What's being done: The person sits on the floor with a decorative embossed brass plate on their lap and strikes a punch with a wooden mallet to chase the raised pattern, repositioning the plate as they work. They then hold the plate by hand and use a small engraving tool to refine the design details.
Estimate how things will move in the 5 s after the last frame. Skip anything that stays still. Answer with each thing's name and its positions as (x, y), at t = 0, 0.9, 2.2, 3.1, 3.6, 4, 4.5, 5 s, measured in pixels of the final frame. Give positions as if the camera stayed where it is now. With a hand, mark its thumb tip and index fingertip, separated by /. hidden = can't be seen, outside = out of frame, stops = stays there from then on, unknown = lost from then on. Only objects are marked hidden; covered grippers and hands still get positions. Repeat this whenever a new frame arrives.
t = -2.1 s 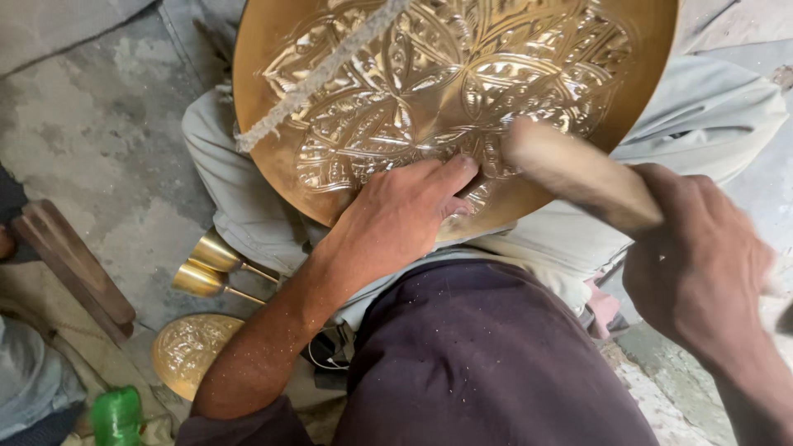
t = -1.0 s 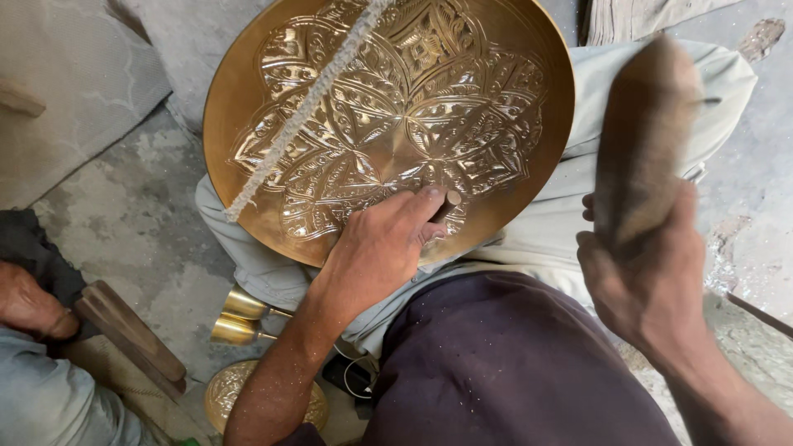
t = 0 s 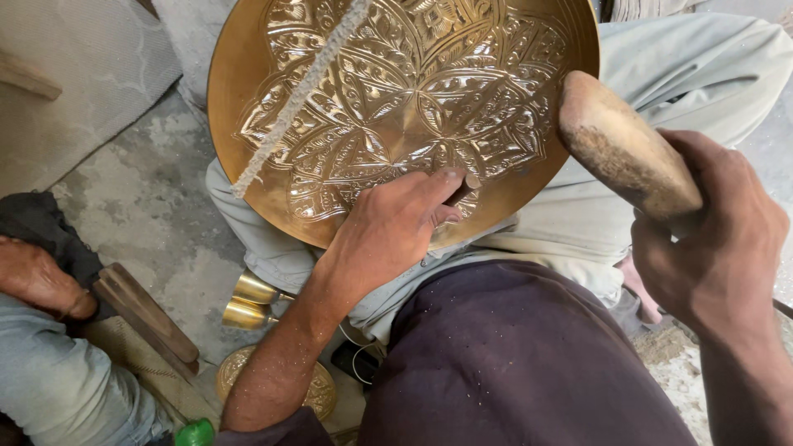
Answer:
wooden mallet stick: (650, 171) (631, 188) (604, 225) (583, 178) (595, 153) (598, 162) (595, 205) (616, 193)
small engraving punch: (462, 190) (466, 191) (465, 196) (429, 201) (438, 192) (439, 193) (441, 196) (451, 197)
left hand: (448, 209)/(462, 174) (456, 212)/(464, 181) (449, 213)/(467, 179) (427, 215)/(429, 189) (414, 217)/(432, 186) (430, 215)/(432, 186) (442, 214)/(441, 188) (443, 216)/(448, 186)
right hand: (647, 207)/(675, 144) (642, 204)/(654, 163) (641, 251)/(636, 192) (616, 204)/(607, 154) (604, 205)/(612, 147) (617, 216)/(633, 147) (629, 230)/(626, 169) (636, 243)/(628, 174)

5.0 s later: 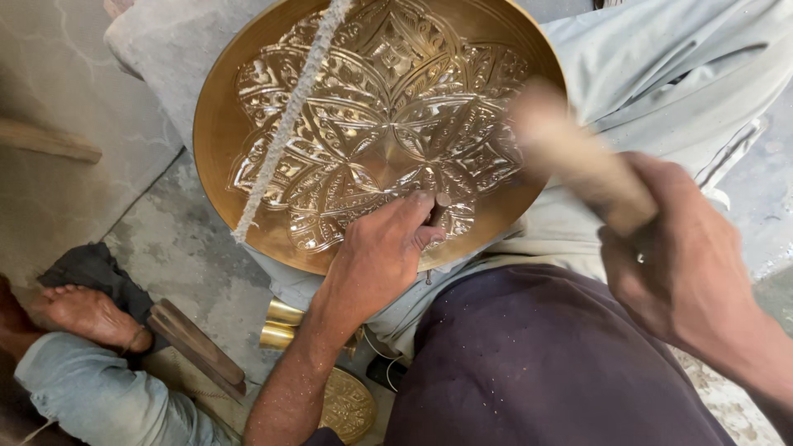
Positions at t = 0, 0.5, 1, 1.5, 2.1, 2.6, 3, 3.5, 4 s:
wooden mallet stick: (607, 186) (631, 166) (650, 171) (690, 163) (613, 187) (663, 215) (531, 216) (779, 210) (706, 244)
small engraving punch: (436, 209) (439, 210) (439, 211) (439, 213) (441, 216) (292, 309) (310, 355) (292, 347) (352, 229)
left hand: (431, 229)/(432, 199) (428, 231)/(432, 198) (431, 232)/(433, 196) (432, 232)/(434, 199) (427, 236)/(435, 199) (310, 303)/(293, 291) (326, 357)/(310, 344) (301, 343)/(288, 332) (375, 248)/(346, 238)
right hand: (634, 235)/(616, 165) (610, 233)/(640, 167) (616, 217)/(629, 175) (602, 226)/(641, 172) (604, 238)/(626, 190) (627, 239)/(677, 206) (472, 234)/(521, 167) (680, 224)/(710, 201) (639, 281)/(772, 210)

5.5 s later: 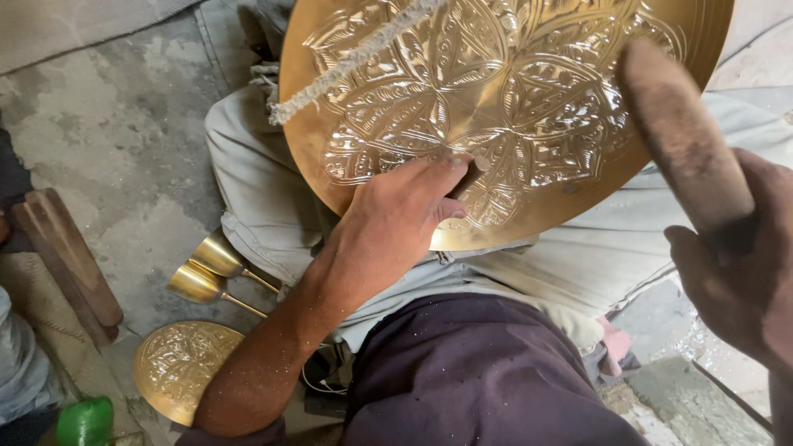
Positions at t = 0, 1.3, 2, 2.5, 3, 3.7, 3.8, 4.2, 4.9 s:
wooden mallet stick: (700, 167) (645, 202) (640, 198) (614, 227) (625, 236) (714, 153) (722, 216) (713, 160) (649, 221)
small engraving punch: (470, 176) (481, 181) (483, 183) (480, 189) (483, 192) (488, 187) (488, 184) (490, 185) (463, 176)
left hand: (466, 209)/(468, 156) (475, 216)/(473, 177) (475, 216)/(477, 172) (472, 216)/(478, 173) (470, 216)/(485, 174) (490, 214)/(493, 170) (492, 211)/(494, 169) (494, 211)/(494, 174) (488, 198)/(484, 167)
right hand: (674, 236)/(729, 159) (660, 245)/(675, 198) (663, 252)/(696, 193) (650, 263)/(643, 210) (670, 265)/(663, 209) (695, 220)/(679, 173) (695, 212)/(677, 164) (709, 203)/(683, 155) (676, 239)/(689, 192)

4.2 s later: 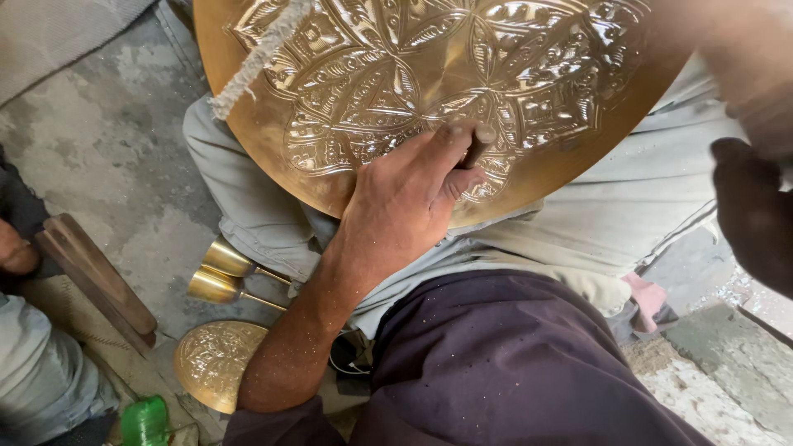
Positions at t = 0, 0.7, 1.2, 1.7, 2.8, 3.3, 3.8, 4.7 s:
wooden mallet stick: (750, 74) (672, 162) (767, 100) (610, 122) (687, 102) (692, 95) (715, 166) (719, 112)
small engraving punch: (476, 146) (441, 141) (460, 147) (455, 152) (464, 145) stops
left hand: (484, 175)/(478, 134) (473, 162)/(463, 127) (474, 177)/(460, 133) (471, 175)/(462, 133) (472, 174)/(465, 135) (471, 175)/(469, 132) (458, 181)/(454, 129) (458, 174)/(459, 134)
right hand: (747, 130)/(709, 74) (707, 180)/(721, 119) (686, 161)/(735, 94) (665, 168)/(682, 106) (711, 125)/(704, 98) (730, 134)/(706, 87) (717, 140)/(695, 99) (705, 151)/(688, 107)

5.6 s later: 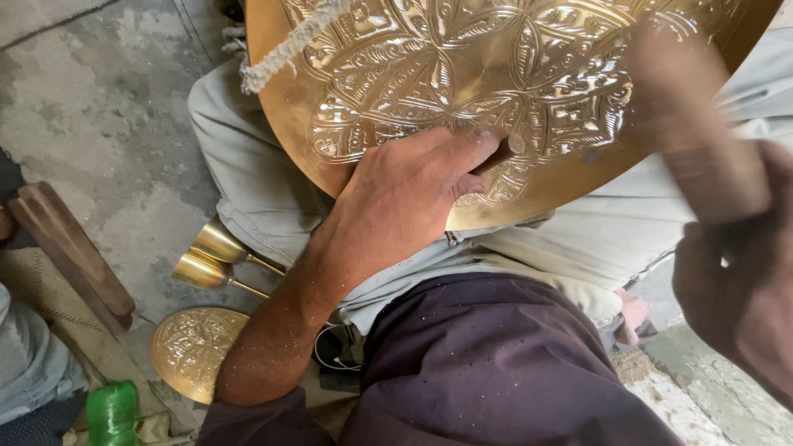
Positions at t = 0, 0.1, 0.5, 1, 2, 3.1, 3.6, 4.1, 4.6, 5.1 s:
wooden mallet stick: (706, 149) (666, 176) (775, 144) (683, 153) (759, 164) outside (785, 147) outside (767, 160) (766, 145)
small engraving punch: (501, 154) (500, 154) (516, 156) (500, 162) (530, 170) (480, 156) (520, 159) (486, 158) (520, 158) (485, 162)
left hand: (486, 182)/(497, 142) (486, 185)/(494, 143) (468, 174)/(514, 138) (489, 169)/(499, 140) (501, 183)/(520, 161) (492, 184)/(485, 145) (496, 186)/(515, 150) (496, 183)/(486, 149) (497, 185)/(514, 149) (495, 181)/(486, 150)
right hand: (714, 218)/(722, 152) (720, 219)/(703, 157) (726, 210)/(735, 164) (747, 175)/(744, 121) (744, 224)/(754, 177) (730, 186)/(753, 136) (738, 200)/(745, 148) (747, 180)/(746, 120) (723, 209)/(731, 153) (716, 198)/(749, 139)

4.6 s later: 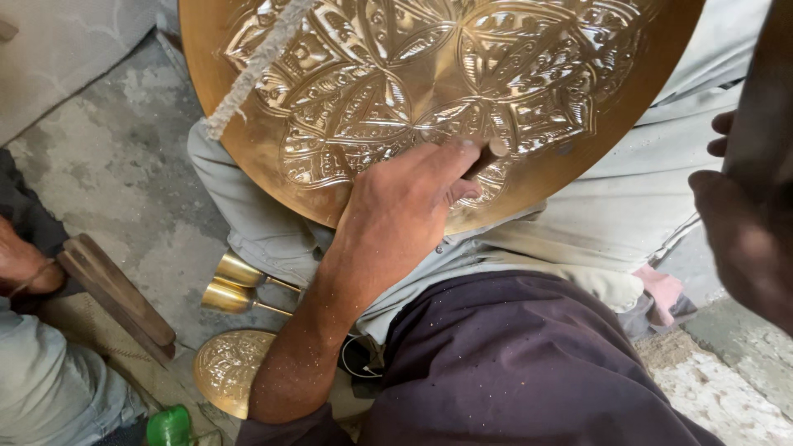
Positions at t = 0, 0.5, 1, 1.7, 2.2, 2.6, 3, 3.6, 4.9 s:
wooden mallet stick: (761, 118) (769, 99) (759, 133) (781, 80) outside outside outside outside (618, 28)
small engraving punch: (487, 156) (454, 165) (495, 158) (473, 156) (395, 199) (402, 210) (390, 181) (406, 166) (423, 167)
left hand: (469, 185)/(479, 148) (467, 181)/(453, 153) (469, 185)/(478, 148) (475, 183)/(467, 155) (419, 204)/(400, 183) (430, 180)/(401, 184) (427, 176)/(393, 178) (441, 169)/(410, 165) (450, 164)/(422, 162)
right hand: (723, 175)/(720, 115) (723, 163)/(749, 95) (719, 164)/(730, 115) (720, 145)/(741, 79) (734, 189)/outside outside outside outside outside

